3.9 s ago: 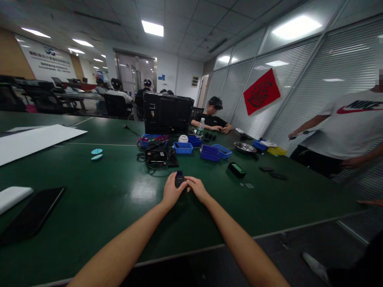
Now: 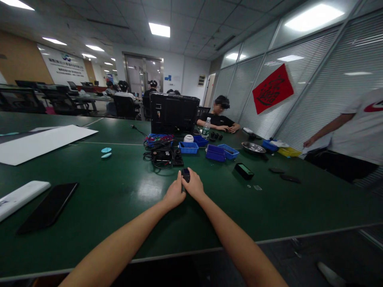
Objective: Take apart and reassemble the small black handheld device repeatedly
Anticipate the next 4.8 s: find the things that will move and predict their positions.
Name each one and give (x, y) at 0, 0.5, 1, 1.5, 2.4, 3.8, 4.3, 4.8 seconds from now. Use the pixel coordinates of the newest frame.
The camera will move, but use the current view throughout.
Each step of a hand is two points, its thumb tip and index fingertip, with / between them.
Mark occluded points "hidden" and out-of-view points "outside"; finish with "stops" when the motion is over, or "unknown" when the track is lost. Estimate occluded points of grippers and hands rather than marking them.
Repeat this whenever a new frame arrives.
black handheld device casing: (186, 176) (210, 170) (213, 168) (201, 170) (196, 175) (193, 183) stops
green circuit board with small screen: hidden hidden hidden (213, 169) (213, 169) (206, 172) (205, 173) (204, 175)
left hand: (183, 192)/(180, 171) (180, 188)/(178, 173) (181, 187)/(179, 173) (181, 187)/(180, 174) (181, 187)/(181, 174) (186, 189)/(187, 179) stops
right hand: (184, 178)/(189, 168) (209, 174)/(215, 167) (212, 173)/(218, 167) (205, 168)/(204, 166) (196, 174)/(199, 171) (209, 176)/(211, 171) (209, 174)/(212, 173) (204, 179)/(208, 173)

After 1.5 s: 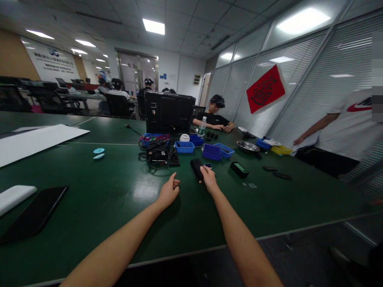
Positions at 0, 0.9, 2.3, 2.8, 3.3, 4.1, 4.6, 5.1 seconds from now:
black handheld device casing: (197, 169) (192, 174) (189, 183) stops
green circuit board with small screen: (208, 167) (208, 167) (202, 171) (202, 173) (200, 174) (197, 168) (190, 177) (188, 178)
left hand: (177, 188)/(176, 174) (177, 187)/(177, 174) (182, 189)/(184, 178) (182, 189)/(184, 179) (181, 189)/(184, 179) (182, 192)/(180, 181) (182, 191)/(181, 179) (180, 190)/(178, 175)
right hand: (202, 167)/(201, 166) (192, 174)/(195, 170) (205, 175)/(207, 170) (205, 173)/(208, 172) (201, 178)/(204, 172) (201, 175)/(200, 167) (196, 183)/(193, 175) (194, 184)/(192, 176)

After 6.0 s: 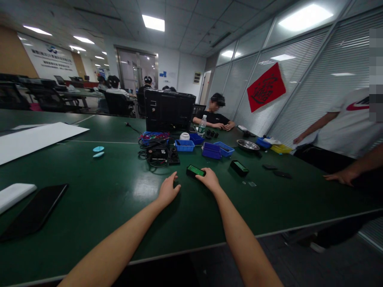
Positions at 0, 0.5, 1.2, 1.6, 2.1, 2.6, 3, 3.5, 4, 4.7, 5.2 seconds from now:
black handheld device casing: (196, 173) (196, 172) (187, 173) (186, 176) (175, 179) (167, 178) (144, 180) (87, 173) (85, 172) (156, 177) (186, 174)
left hand: (179, 186)/(176, 172) (179, 186)/(177, 173) (178, 186)/(177, 173) (175, 184)/(176, 173) (180, 184)/(175, 171) (170, 184)/(166, 171) (145, 186)/(142, 173) (98, 175)/(80, 169) (93, 173)/(76, 171) (157, 180)/(151, 171) (187, 176)/(181, 169)
right hand: (197, 176)/(200, 171) (197, 175)/(202, 171) (189, 178)/(190, 170) (191, 173)/(189, 172) (182, 181)/(178, 176) (191, 181)/(185, 174) (196, 178)/(192, 171) (196, 176)/(192, 174) (198, 179)/(195, 180) (195, 180)/(192, 181) (194, 173)/(192, 171)

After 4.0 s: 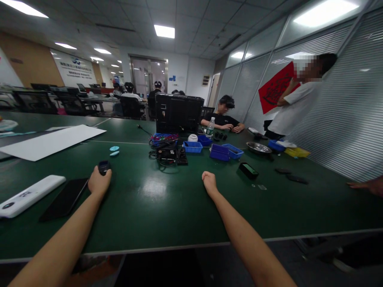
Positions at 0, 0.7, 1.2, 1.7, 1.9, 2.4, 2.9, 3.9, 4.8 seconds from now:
black handheld device casing: (104, 168) (165, 175) (194, 174) (206, 170) (217, 168) (223, 164) (202, 174) (198, 178) (198, 178)
left hand: (111, 169)/(96, 167) (167, 178)/(161, 169) (194, 176)/(189, 169) (191, 175)/(192, 173) (190, 175)/(192, 174) (191, 174)/(194, 177) (191, 173)/(194, 177) (199, 187)/(200, 177) (198, 187)/(199, 179)
right hand: (205, 179)/(203, 180) (203, 180)/(200, 181) (202, 174)/(200, 171) (207, 174)/(213, 167) (217, 173)/(222, 169) (222, 167)/(229, 164) (207, 170)/(207, 173) (209, 170)/(209, 177) (213, 171)/(219, 168)

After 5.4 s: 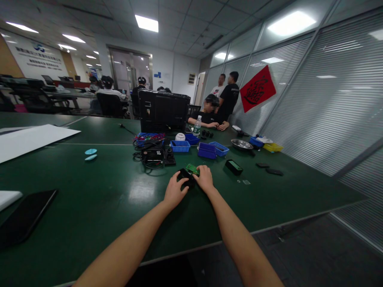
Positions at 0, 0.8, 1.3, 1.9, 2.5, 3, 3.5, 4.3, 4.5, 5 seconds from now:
black handheld device casing: (186, 179) (185, 181) (186, 181) (187, 181) (188, 176) (182, 177) (186, 173) (184, 175) (174, 175) (169, 176)
green circuit board with small screen: (193, 170) (192, 168) (188, 170) (187, 176) (188, 173) (182, 174) (185, 172) hidden hidden hidden
left hand: (186, 187)/(188, 179) (184, 187)/(178, 169) (182, 187)/(176, 169) (181, 186)/(175, 169) (178, 183)/(173, 169) (182, 181)/(177, 170) (181, 186)/(180, 170) (179, 177)/(175, 169) (182, 181)/(176, 169) (172, 183)/(170, 172)
right hand: (195, 174)/(197, 169) (195, 173)/(196, 168) (194, 175)/(192, 168) (193, 181)/(190, 173) (190, 180)/(193, 175) (189, 173)/(188, 177) (189, 176)/(189, 170) (191, 172)/(187, 168) (182, 178)/(178, 176) (184, 177)/(182, 178)

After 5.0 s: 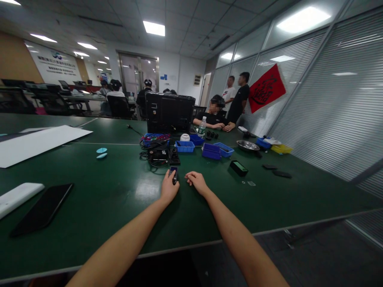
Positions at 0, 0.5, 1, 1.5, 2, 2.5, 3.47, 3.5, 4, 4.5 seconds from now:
black handheld device casing: (174, 175) (143, 173) (87, 170) (93, 170) (150, 175) (186, 175) (203, 168) (204, 169) (206, 169) (208, 169)
left hand: (177, 181)/(175, 171) (147, 179)/(144, 169) (93, 173)/(83, 167) (99, 173)/(88, 170) (153, 179)/(145, 171) (184, 176)/(178, 168) (181, 178)/(176, 171) stops
right hand: (188, 176)/(186, 177) (188, 176)/(186, 178) (187, 176)/(186, 178) (187, 176)/(185, 178) (187, 176)/(185, 178) (192, 170)/(189, 172) (201, 172)/(208, 166) (201, 172)/(209, 166) (205, 170)/(210, 167) (210, 169)/(212, 169)

